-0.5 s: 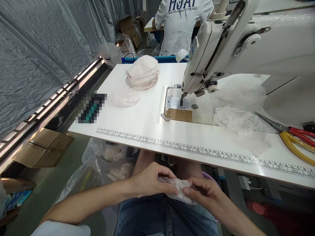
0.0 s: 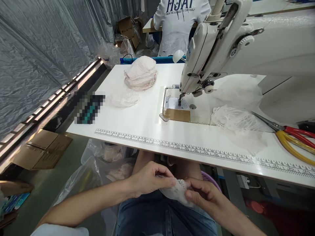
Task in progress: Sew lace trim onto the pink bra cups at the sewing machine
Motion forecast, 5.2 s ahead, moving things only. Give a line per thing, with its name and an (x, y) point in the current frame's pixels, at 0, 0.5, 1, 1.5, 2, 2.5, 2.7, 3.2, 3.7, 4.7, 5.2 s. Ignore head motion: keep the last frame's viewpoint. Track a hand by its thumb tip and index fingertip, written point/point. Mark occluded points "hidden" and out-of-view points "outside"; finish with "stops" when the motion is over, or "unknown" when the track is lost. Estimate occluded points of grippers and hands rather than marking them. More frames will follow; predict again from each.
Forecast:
white lace bra cup piece: (177, 191) (182, 193) (178, 189) (177, 189) (178, 188) (181, 185) (180, 184) (173, 176) (168, 119) (171, 115) (176, 114)
left hand: (180, 183)/(178, 186) (183, 184)/(179, 185) (182, 181)/(176, 180) (184, 179)/(178, 180) (185, 181)/(179, 182) (181, 189)/(178, 182) (183, 187)/(178, 182) (177, 159)/(174, 160) (179, 109)/(177, 108) (178, 101)/(174, 103) (177, 108)/(178, 111)
right hand: (182, 192)/(183, 199) (181, 186)/(188, 198) (185, 199)/(185, 199) (183, 196)/(182, 190) (182, 186)/(184, 191) (184, 182)/(186, 191) (183, 181)/(184, 189) (181, 165)/(187, 177) (203, 109)/(187, 108) (194, 116)/(180, 115) (192, 120)/(180, 115)

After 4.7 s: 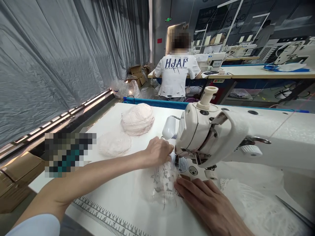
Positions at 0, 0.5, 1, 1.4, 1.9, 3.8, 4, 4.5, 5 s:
white lace bra cup piece: (162, 182) (169, 183) (169, 168) (168, 164) (168, 157) (167, 151) (166, 149) (158, 200) (162, 219)
left hand: (173, 160)/(168, 161) (171, 174)/(172, 177) (168, 166)/(171, 165) (170, 163)/(169, 163) (165, 174)/(169, 180) (168, 167)/(169, 168) (169, 168)/(170, 164) (156, 187)/(159, 185) (155, 232)/(147, 206)
right hand: (192, 197)/(174, 185) (190, 199)/(174, 183) (193, 197)/(178, 183) (190, 195)/(178, 181) (191, 192)/(178, 180) (185, 192)/(177, 176) (184, 191)/(176, 176) (183, 194)/(176, 184) (172, 206)/(179, 216)

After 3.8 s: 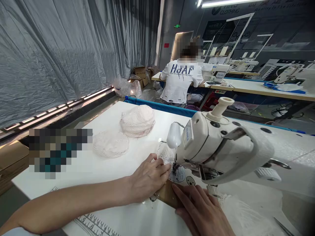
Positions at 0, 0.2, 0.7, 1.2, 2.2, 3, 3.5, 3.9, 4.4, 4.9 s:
white lace bra cup piece: (165, 157) (165, 155) (152, 210) (157, 235) hidden hidden outside (131, 199) (146, 181) (141, 171)
left hand: (165, 175)/(166, 175) (166, 175)/(168, 172) (151, 195)/(154, 193) outside/(141, 218) unknown
right hand: (181, 203)/(173, 185) (179, 202)/(173, 184) (180, 207)/(172, 195) (169, 222)/(175, 233) unknown

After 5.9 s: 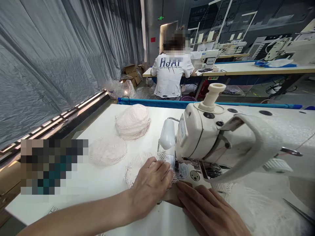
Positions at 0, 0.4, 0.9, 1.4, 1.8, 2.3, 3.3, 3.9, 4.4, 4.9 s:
white lace bra cup piece: (147, 168) (149, 166) (152, 162) (153, 156) (153, 157) (153, 155) (147, 154) (189, 220) outside outside
left hand: (169, 176)/(172, 173) (175, 179)/(176, 166) (174, 176)/(175, 167) (172, 177)/(180, 174) (174, 180)/(179, 180) (174, 178)/(179, 179) (161, 168)/(171, 164) outside (160, 181)/(190, 210) outside
right hand: (191, 208)/(176, 194) (188, 205)/(176, 193) (187, 205)/(175, 189) (187, 202)/(176, 191) (188, 205)/(177, 194) (188, 204)/(177, 192) (174, 211)/(179, 207) outside outside outside

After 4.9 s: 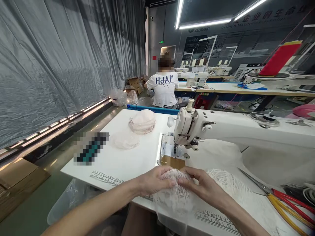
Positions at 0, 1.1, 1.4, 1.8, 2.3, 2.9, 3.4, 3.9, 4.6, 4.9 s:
white lace bra cup piece: (174, 187) (175, 165) (175, 161) (176, 158) (178, 154) (177, 154) (176, 154) (175, 150) (174, 146) (174, 146)
sheer pale pink mesh lining: (175, 211) (172, 174) (174, 169) hidden hidden hidden hidden hidden hidden hidden
left hand: (181, 183)/(181, 180) (169, 160)/(170, 165) (170, 154)/(169, 160) (173, 156)/(171, 158) (172, 158)/(176, 162) (172, 159)/(173, 164) (172, 159)/(173, 164) (173, 158)/(175, 160) (172, 154)/(176, 154) (173, 154)/(175, 157)
right hand: (178, 176)/(178, 182) (180, 168)/(178, 163) (182, 160)/(178, 155) (180, 164)/(177, 158) (188, 164)/(179, 166) (187, 167)/(178, 169) (187, 169)/(178, 171) (181, 166)/(178, 161) (181, 168)/(179, 159) (181, 165)/(179, 157)

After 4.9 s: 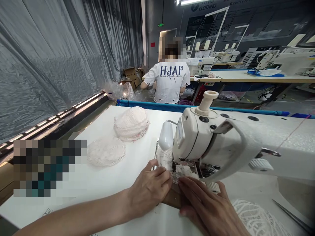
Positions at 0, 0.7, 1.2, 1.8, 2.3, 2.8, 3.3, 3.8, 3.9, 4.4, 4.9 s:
white lace bra cup piece: (171, 164) (167, 154) (158, 188) (152, 191) (144, 204) (145, 209) (145, 206) (144, 206) (144, 206) (153, 204) (162, 176)
left hand: (169, 180)/(173, 182) (163, 160)/(164, 168) (133, 219)/(140, 223) outside/(146, 220) (169, 194)/(178, 185) (172, 198)/(185, 185) (167, 179)/(169, 174) (166, 179)/(169, 174) (166, 180)/(169, 174) (158, 177)/(165, 177) (157, 174)/(173, 169)
right hand: (183, 204)/(180, 183) (189, 190)/(183, 173) (191, 214)/(175, 205) (192, 215)/(178, 213) (199, 222)/(181, 214) (202, 229)/(180, 216) (191, 207)/(177, 203) (190, 206)/(178, 206) (190, 206)/(178, 206) (189, 209)/(176, 205) (182, 203)/(174, 191)

